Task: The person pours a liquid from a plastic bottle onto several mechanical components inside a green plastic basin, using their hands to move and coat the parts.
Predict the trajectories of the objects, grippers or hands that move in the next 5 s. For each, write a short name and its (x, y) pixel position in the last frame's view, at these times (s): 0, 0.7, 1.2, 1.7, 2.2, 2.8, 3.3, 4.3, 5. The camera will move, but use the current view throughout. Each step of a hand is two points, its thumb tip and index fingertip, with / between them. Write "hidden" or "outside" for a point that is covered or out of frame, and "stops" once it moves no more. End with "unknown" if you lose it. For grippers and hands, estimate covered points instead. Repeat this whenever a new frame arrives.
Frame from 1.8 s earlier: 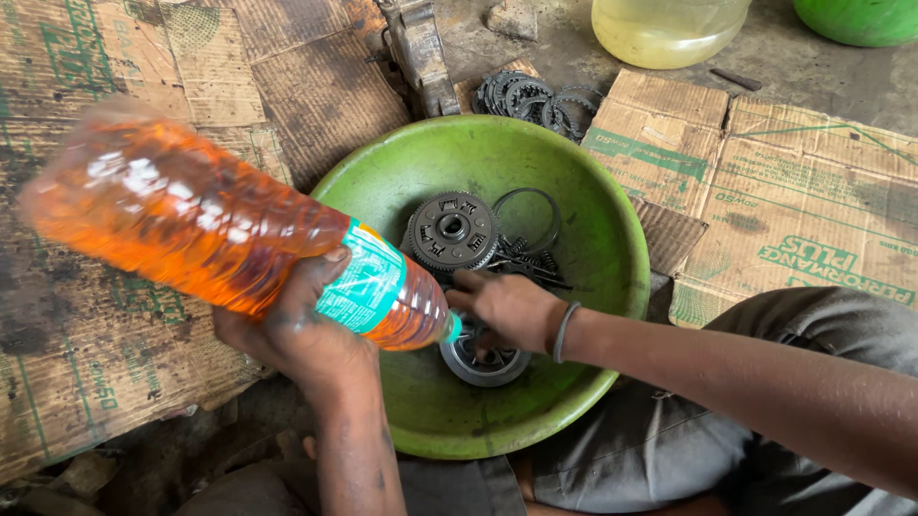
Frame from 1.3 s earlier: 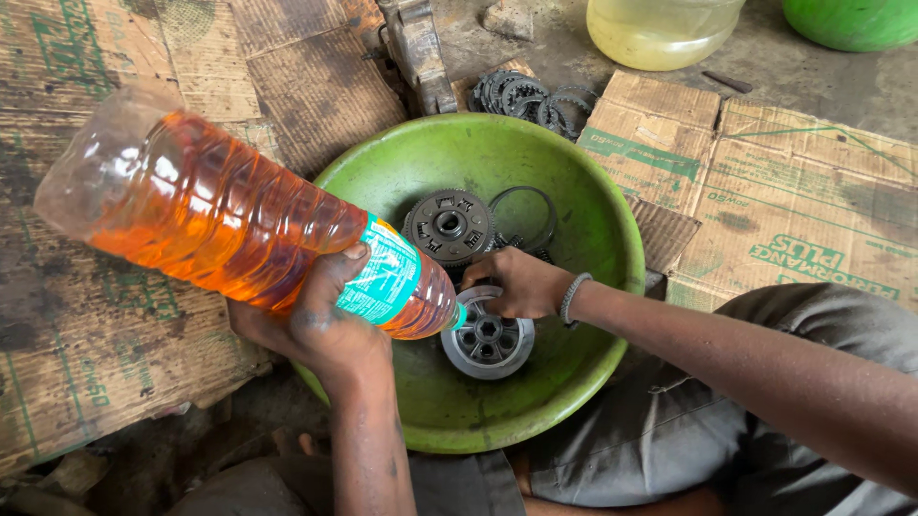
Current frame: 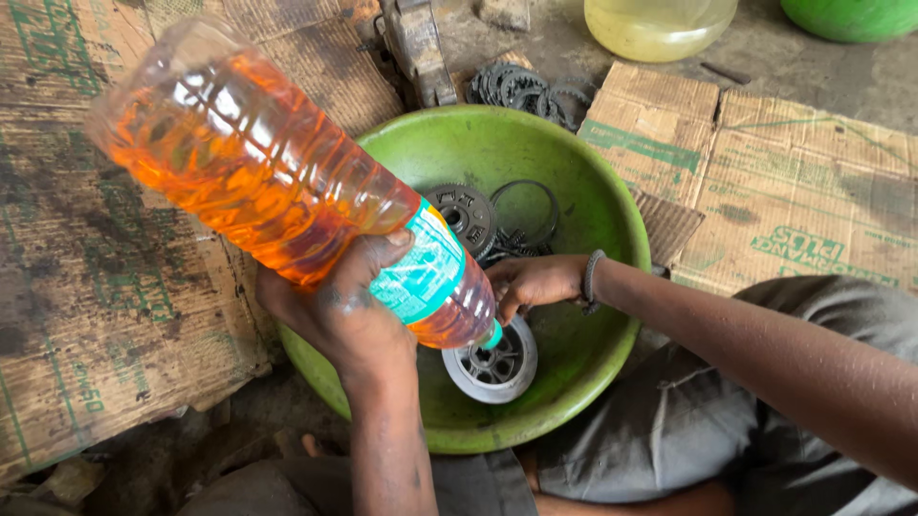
plastic bottle of orange liquid: (294, 186) (351, 197) (255, 204) (211, 193) (238, 217) (222, 212) (281, 197) (296, 217) (262, 219)
splined metal clutch hub: (491, 358) (497, 370) (497, 364) (479, 357) (506, 352) (516, 348) (510, 356) (498, 340) (494, 360)
left hand: (384, 240)/(350, 196) (418, 249)/(381, 189) (336, 250)/(297, 192) (328, 255)/(275, 189) (342, 245)/(277, 205) (317, 247)/(260, 199) (369, 242)/(312, 185) (356, 242)/(304, 198) (327, 258)/(286, 204)
right hand: (500, 329)/(468, 308) (501, 342)/(465, 321) (467, 357)/(431, 288) (482, 351)/(454, 338) (482, 307)/(477, 308) (484, 337)/(489, 324) (497, 371)/(452, 289) (492, 337)/(459, 268) (500, 391)/(448, 324)

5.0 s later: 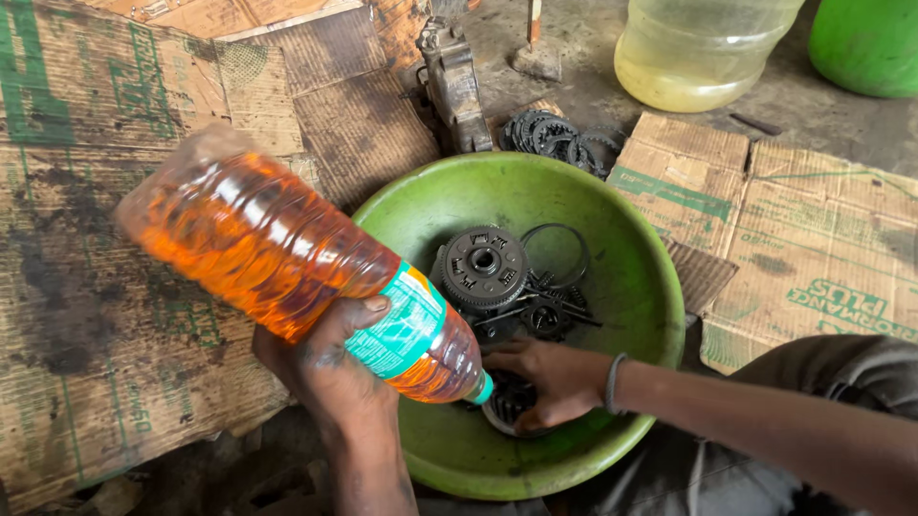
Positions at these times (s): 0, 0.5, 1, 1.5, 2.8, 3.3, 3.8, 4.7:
plastic bottle of orange liquid: (304, 269) (347, 281) (335, 259) (366, 287) (358, 314) (373, 311) (372, 317) (365, 313)
splined metal clutch hub: (514, 401) (524, 420) (532, 408) (524, 417) (526, 404) (529, 414) (525, 410) (520, 412)
left hand: (362, 307)/(326, 253) (392, 305)/(361, 259) (403, 302)/(360, 259) (411, 314)/(376, 275) (389, 332)/(359, 293) (411, 331)/(375, 291) (412, 331)/(373, 294) (399, 331)/(362, 293)
right hand: (520, 435)/(468, 363) (492, 409)/(474, 385) (516, 394)/(496, 378) (527, 422)/(510, 387) (522, 401)/(496, 377) (550, 405)/(500, 389) (523, 403)/(498, 381) (538, 393)/(506, 371)

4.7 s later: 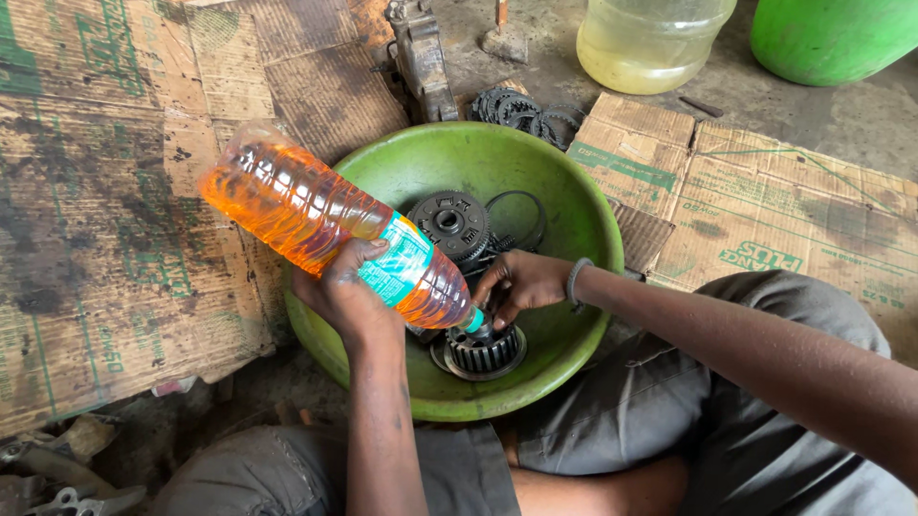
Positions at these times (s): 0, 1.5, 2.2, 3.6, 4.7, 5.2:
splined metal clutch hub: (482, 345) (475, 341) (470, 334) (479, 318) (474, 310) (475, 309)
left hand: (370, 245)/(338, 213) (380, 240)/(349, 209) (372, 233)/(332, 203) (386, 232)/(350, 206) (381, 228)/(337, 205) (377, 224)/(334, 205)
right hand: (498, 327)/(470, 311) (486, 347)/(460, 317) (491, 337)/(457, 317) (525, 329)/(501, 311) (516, 323)/(489, 289) (520, 324)/(489, 284)

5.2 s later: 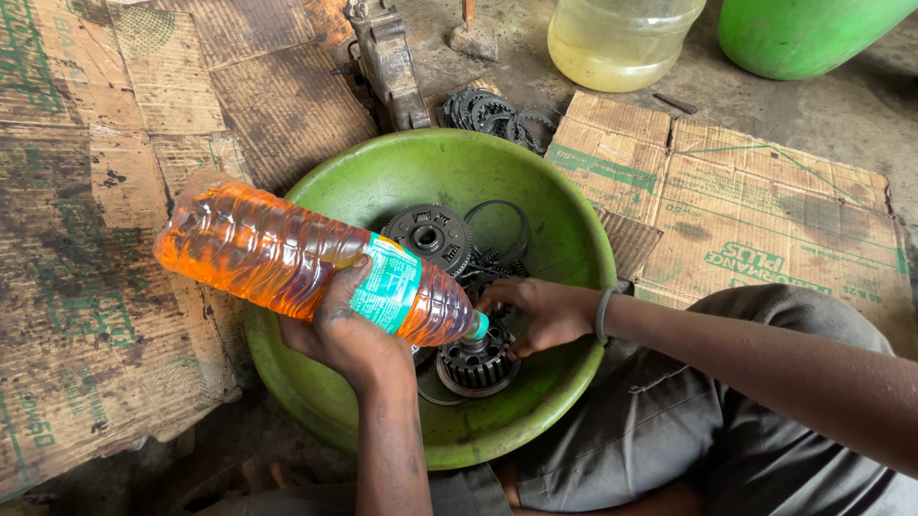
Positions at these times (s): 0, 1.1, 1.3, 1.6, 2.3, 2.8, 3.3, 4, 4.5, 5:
plastic bottle of orange liquid: (318, 265) (318, 245) (319, 243) (315, 243) (302, 247) (332, 239) (329, 238) (307, 228) (284, 227) (237, 216)
splined metal clutch hub: (478, 358) (478, 361) (478, 361) (478, 361) (478, 361) (478, 361) (478, 361) (478, 361) (480, 360) (454, 366)
left hand: (359, 261)/(306, 238) (375, 251)/(316, 229) (377, 252)/(319, 229) (376, 251)/(318, 226) (363, 258)/(309, 232) (393, 253)/(342, 226) (383, 254)/(331, 224) (375, 242)/(320, 214) (358, 249)/(294, 218) (341, 250)/(266, 206)
right hand: (516, 352)/(481, 308) (490, 325)/(486, 312) (482, 324)/(475, 308) (489, 325)/(486, 318) (497, 354)/(506, 346) (483, 325)/(470, 317) (487, 343)/(469, 332) (468, 332)/(458, 327) (463, 326)/(470, 322) (456, 323)/(434, 311)

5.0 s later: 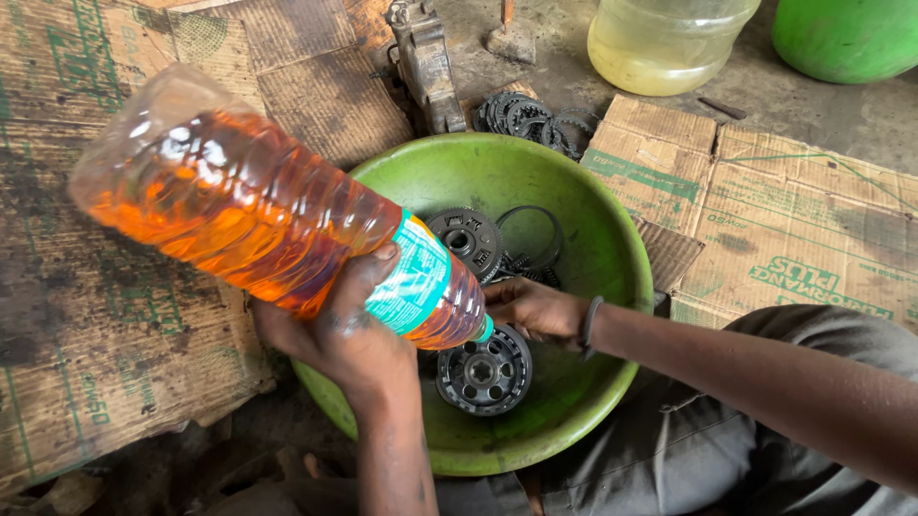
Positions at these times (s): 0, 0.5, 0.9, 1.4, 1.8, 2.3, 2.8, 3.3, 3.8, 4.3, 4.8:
plastic bottle of orange liquid: (280, 218) (292, 210) (289, 213) (299, 227) (288, 223) (308, 216) (327, 211) (303, 211) (311, 207) (319, 213) (317, 229)
splined metal clutch hub: (483, 370) (487, 373) (489, 369) (477, 379) (488, 366) (500, 359) (509, 351) (506, 345) (503, 343) (505, 355) (516, 340)
left hand: (376, 252)/(306, 208) (382, 253)/(320, 208) (381, 256)/(320, 210) (392, 260)/(336, 222) (381, 260)/(323, 221) (396, 260)/(344, 218) (409, 252)/(361, 210) (404, 254)/(345, 211) (413, 252)/(357, 215) (421, 257)/(358, 214) (417, 259)/(367, 231)
right hand: (483, 325)/(462, 312) (484, 334)/(457, 318) (491, 338)/(460, 322) (481, 356)/(457, 339) (498, 342)/(462, 323) (491, 352)/(457, 323) (513, 324)/(480, 313) (512, 320)/(477, 314) (516, 320)/(503, 314) (517, 327)/(512, 320) (530, 328)/(491, 321)

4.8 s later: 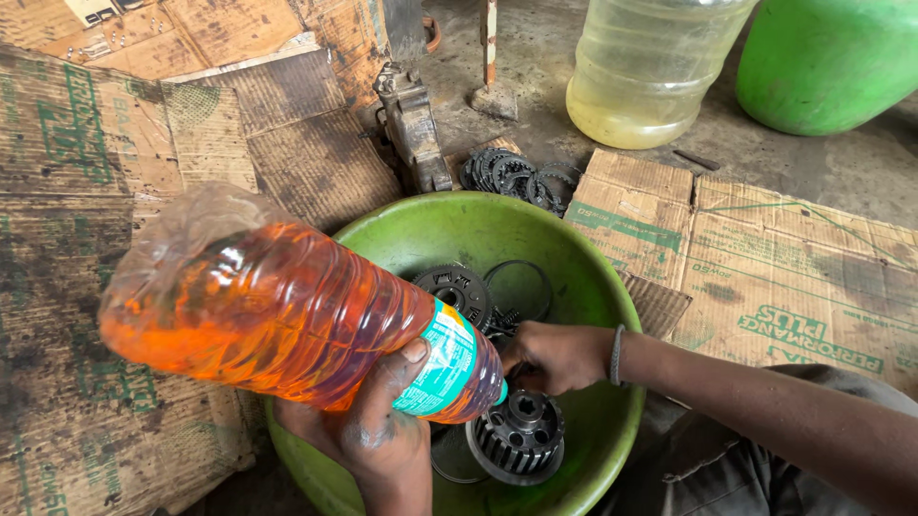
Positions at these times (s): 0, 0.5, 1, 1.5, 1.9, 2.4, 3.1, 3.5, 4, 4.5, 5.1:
plastic bottle of orange liquid: (301, 315) (315, 304) (320, 295) (306, 296) (296, 301) (279, 310) (278, 298) (236, 332) (283, 302) (331, 279) (358, 284)
splined metal clutch hub: (518, 433) (518, 434) (518, 432) (512, 441) (510, 437) (501, 452) (471, 406) (495, 418) (494, 411) (490, 411) (485, 414)
left hand: (408, 341)/(354, 314) (420, 346)/(359, 298) (409, 334)/(339, 284) (379, 331)/(314, 276) (372, 339)/(310, 287) (358, 346)/(299, 297) (348, 329)/(295, 283) (318, 356)/(261, 309) (367, 325)/(301, 286) (406, 303)/(349, 265) (422, 302)/(379, 271)
right hand: (526, 391)/(486, 384) (516, 387)/(508, 377) (541, 394)/(491, 379) (536, 404)/(485, 383) (516, 397)/(482, 380) (520, 403)/(473, 389) (503, 456)/(474, 433) (487, 369)/(486, 377) (477, 359)/(474, 359) (512, 384)/(480, 365) (504, 381)/(485, 365)

